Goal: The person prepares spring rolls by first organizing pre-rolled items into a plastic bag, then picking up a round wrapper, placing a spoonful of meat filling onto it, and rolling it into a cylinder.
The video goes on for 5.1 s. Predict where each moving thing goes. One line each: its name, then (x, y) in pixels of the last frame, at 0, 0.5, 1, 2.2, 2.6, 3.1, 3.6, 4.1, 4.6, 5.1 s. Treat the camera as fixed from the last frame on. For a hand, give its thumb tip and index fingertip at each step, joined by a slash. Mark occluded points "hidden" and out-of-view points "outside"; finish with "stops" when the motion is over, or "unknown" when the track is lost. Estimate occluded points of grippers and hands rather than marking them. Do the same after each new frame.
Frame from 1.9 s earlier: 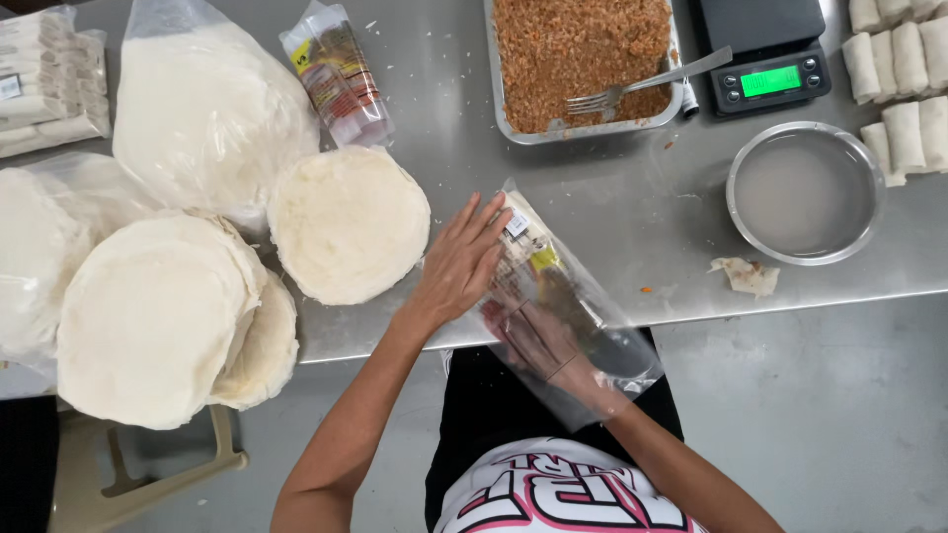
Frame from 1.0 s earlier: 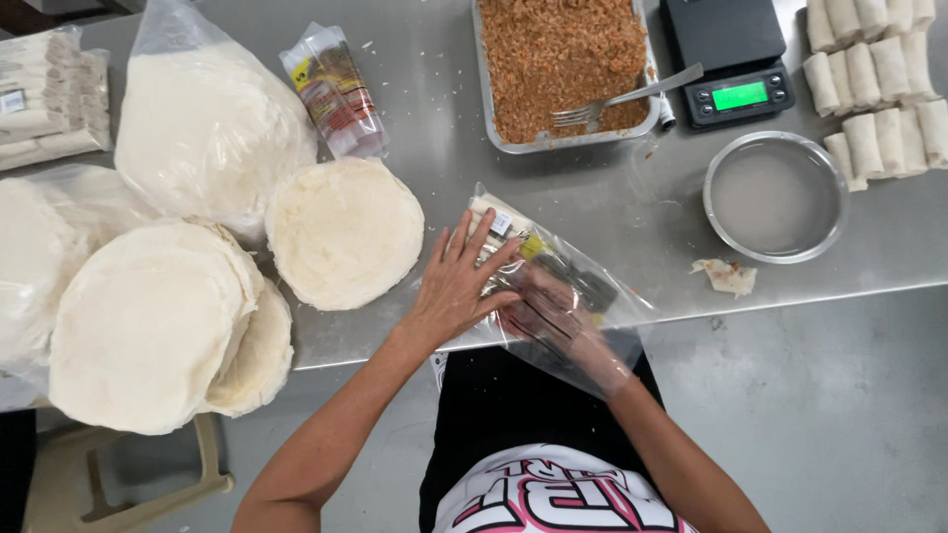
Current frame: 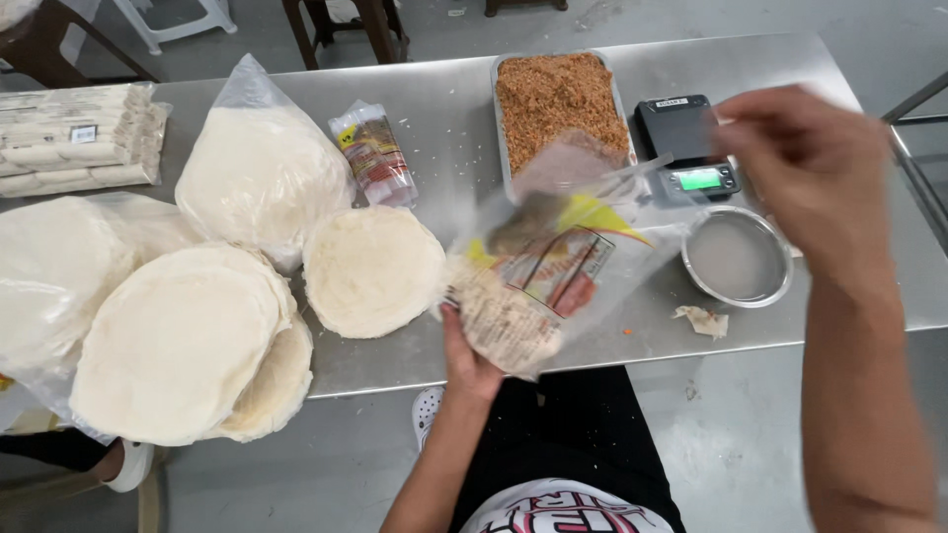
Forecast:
clear printed plastic bag of spring rolls: (545, 274) (539, 322) (605, 281) (537, 309) (530, 294) (530, 305) (518, 302) stops
bunch of white spring rolls: (811, 220) (811, 220) (811, 220) (811, 220) (811, 220) (811, 220) (811, 220) (837, 237) (830, 221) (754, 193)
left hand: (446, 306)/(484, 282) (443, 320)/(514, 263) (525, 291)/(518, 277) (547, 296)/(525, 258) (587, 334)/(587, 316) (528, 284)/(544, 268) (785, 221)/(783, 216) (820, 229)/(802, 205) (845, 223)/(839, 207) (777, 182)/(765, 181)
right hand: (723, 129)/(720, 113) (582, 293)/(552, 264) (752, 316)/(713, 186) (594, 346)/(594, 347) (657, 360)/(655, 355) (649, 397)/(636, 401) (830, 206)/(851, 204) (879, 265)/(887, 243) (844, 230)/(859, 214) (791, 238)/(801, 221)

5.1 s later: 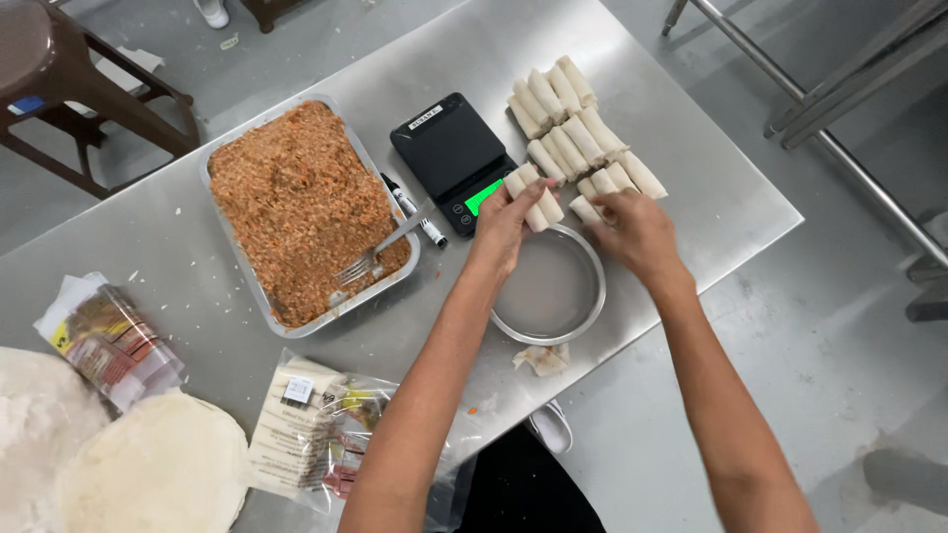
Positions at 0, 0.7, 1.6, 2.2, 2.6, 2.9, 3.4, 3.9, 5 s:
bunch of white spring rolls: (533, 197) (574, 216) (569, 224) (530, 217) (537, 253) (498, 310) (405, 423) (527, 425) (458, 519)
left hand: (546, 181)/(541, 176) (587, 205)/(578, 198) (594, 207)/(582, 211) (545, 194)/(534, 196) (559, 232)/(547, 230) (524, 290)/(514, 281) (399, 376)/(393, 339) outside/(432, 439) (419, 516)/(414, 517)
right hand: (592, 225)/(594, 202) (574, 238)/(594, 195) (597, 228)/(599, 194) (600, 196)/(608, 173) (581, 239)/(585, 203) (531, 312)/(544, 256) (450, 440)/(473, 349) (555, 439)/(577, 379) (491, 518)/(484, 462)

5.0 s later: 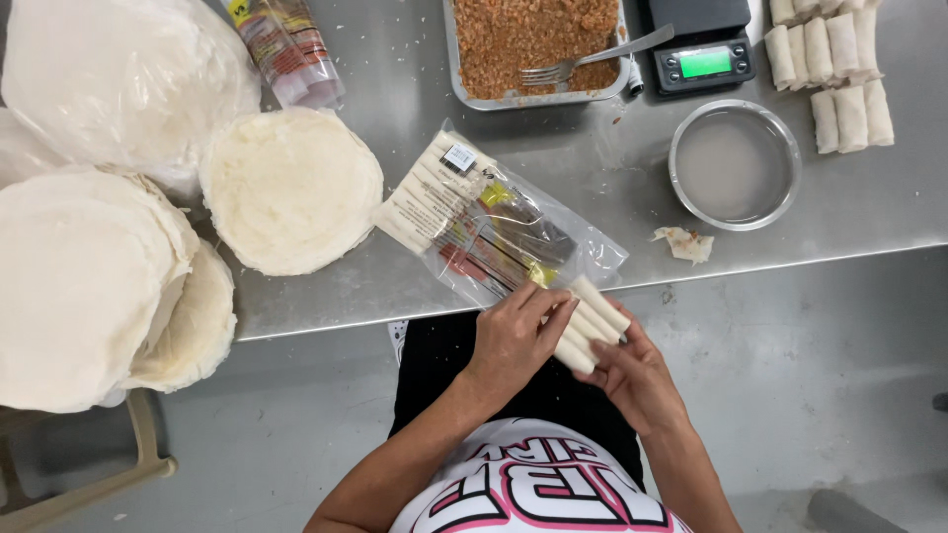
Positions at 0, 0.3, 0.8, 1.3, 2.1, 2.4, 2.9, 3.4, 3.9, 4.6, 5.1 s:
clear printed plastic bag of spring rolls: (496, 230) (484, 220) (474, 229) (485, 221) stops
bunch of white spring rolls: (587, 326) (518, 257) (448, 248) (468, 227) hidden hidden hidden hidden hidden hidden hidden
bunch of white spring rolls: (852, 117) (852, 117) (852, 117) (852, 117) (757, 115) (783, 113) (764, 109) (795, 117) (821, 109) (762, 100) (767, 128)
left hand: (570, 300)/(567, 299) (578, 308)/(574, 309) (565, 317)/(562, 321) (611, 322)/(602, 282) (814, 64)/(802, 79) (823, 75)/(806, 69) (838, 76)/(817, 73) (877, 82)/(855, 78) (886, 83)/(868, 73) (834, 52)/(807, 62) (825, 102)/(802, 99)
right hand: (598, 345)/(607, 301) (553, 287)/(553, 268) (503, 221)/(479, 227) (635, 307)/(605, 287) (823, 129)/(859, 91) (853, 100)/(878, 71) (866, 85)/(877, 75) (914, 96)/(946, 79) (902, 93)/(940, 57) (857, 120)/(870, 101) (853, 132)/(878, 97)

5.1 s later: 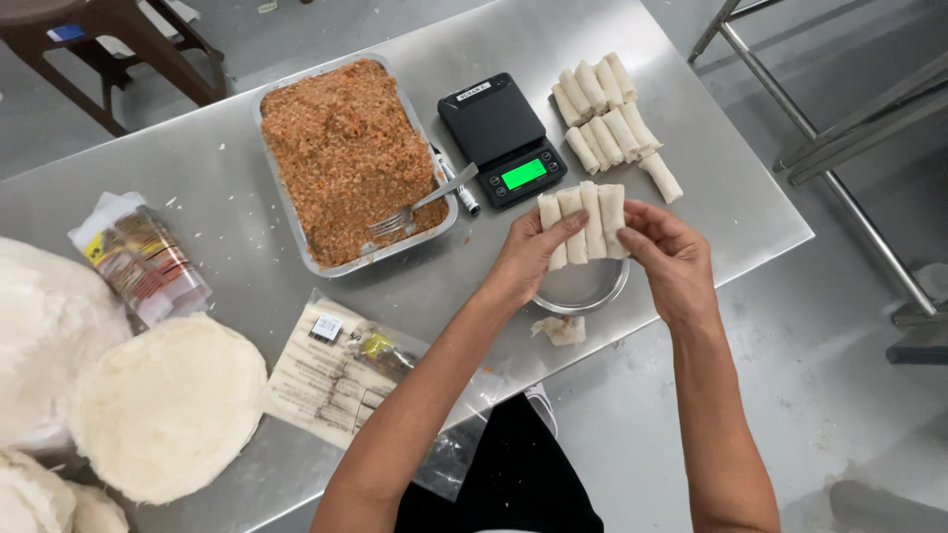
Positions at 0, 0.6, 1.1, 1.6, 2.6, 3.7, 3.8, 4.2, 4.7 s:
clear printed plastic bag of spring rolls: (367, 388) (367, 388) (367, 388) (360, 385) (353, 384) (383, 363) (377, 360) (399, 371) (390, 376)
bunch of white spring rolls: (582, 224) (518, 340) (532, 379) (441, 395) (420, 356) (390, 358) (379, 355) (388, 366) hidden
left hand: (594, 213)/(584, 207) (545, 295)/(533, 259) (517, 382)/(484, 301) (511, 372)/(510, 369) (505, 345)/(510, 349) (535, 341)/(537, 331) (534, 342)/(534, 326) (342, 328)/(340, 305) (408, 336)/(378, 300)
right hand: (622, 233)/(629, 200) (521, 365)/(553, 282) (565, 383)/(570, 334) (494, 405)/(497, 379) (469, 400)/(467, 379) (450, 377)/(446, 354) (450, 377)/(446, 355) (436, 394)/(433, 359) (446, 401)/(435, 385)

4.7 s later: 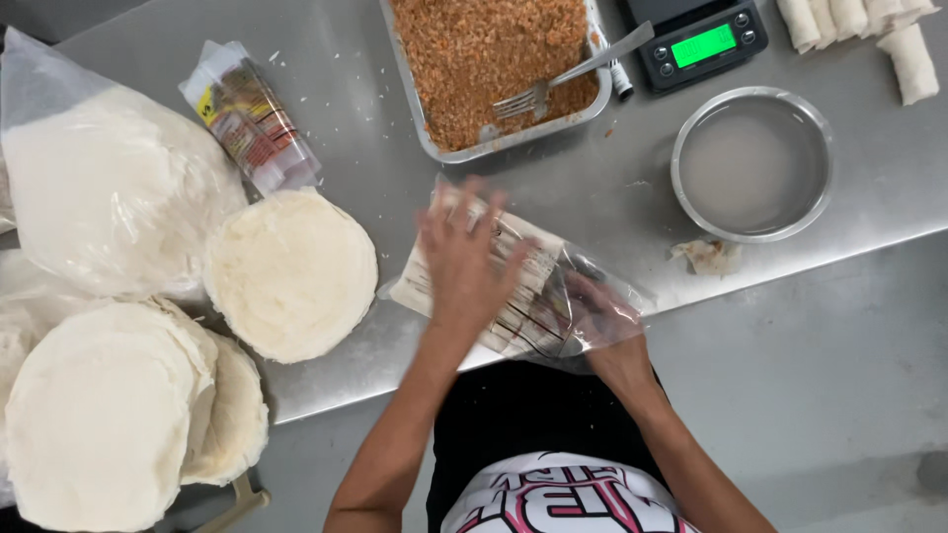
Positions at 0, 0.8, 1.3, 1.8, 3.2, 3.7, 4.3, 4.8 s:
clear printed plastic bag of spring rolls: (518, 281) (499, 284) (483, 285) stops
bunch of white spring rolls: (852, 18) (852, 18) (852, 18) (783, 38) (796, 13) (791, 15) (775, 19) (772, 47)
left hand: (538, 239)/(508, 193) (565, 259)/(561, 221) (723, 215)/(737, 180) outside outside outside outside (827, 17)/(800, 27)
right hand: (571, 315)/(557, 295) (553, 315)/(550, 290) (932, 91)/outside outside (823, 19)/outside outside (863, 7)/outside (851, 34)/outside

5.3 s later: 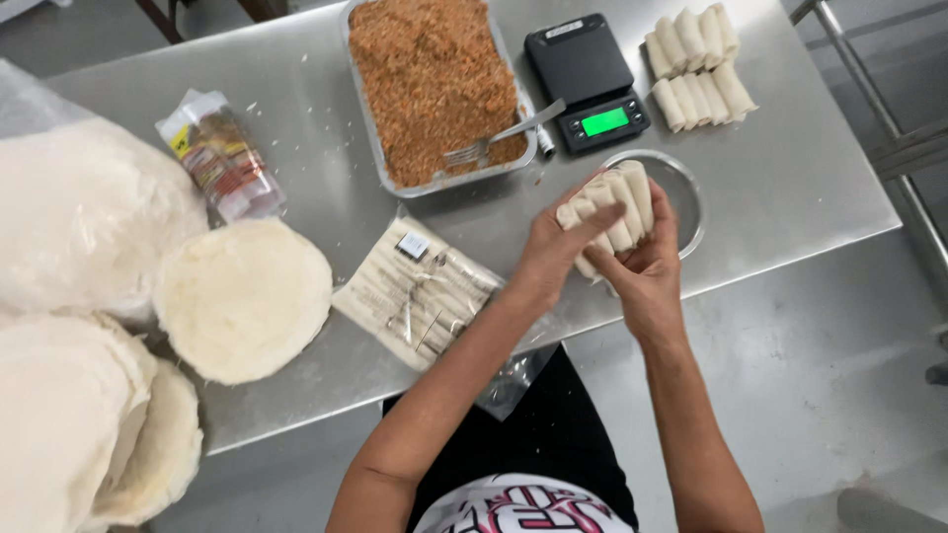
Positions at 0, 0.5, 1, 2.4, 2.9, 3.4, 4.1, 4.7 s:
bunch of white spring rolls: (610, 212) (540, 279) (592, 374) (433, 323) hidden hidden hidden hidden
pair of white spring rolls: (675, 104) (675, 104) (675, 104) (675, 104) (675, 104) (676, 97) (664, 105) (644, 132)
left hand: (628, 204)/(614, 178) (538, 245)/(530, 218) (562, 389)/(536, 317) (524, 409)/(549, 377) (473, 343)/(456, 291) (546, 269)/(546, 232) (665, 97)/(658, 85) (649, 136)/(645, 122)
right hand: (590, 247)/(653, 180) (568, 310)/(585, 252) (603, 393)/(623, 355) (432, 380)/(436, 301) (482, 394)/(457, 344) (675, 123)/(688, 105) (683, 132)/(685, 105) (659, 142)/(676, 111)

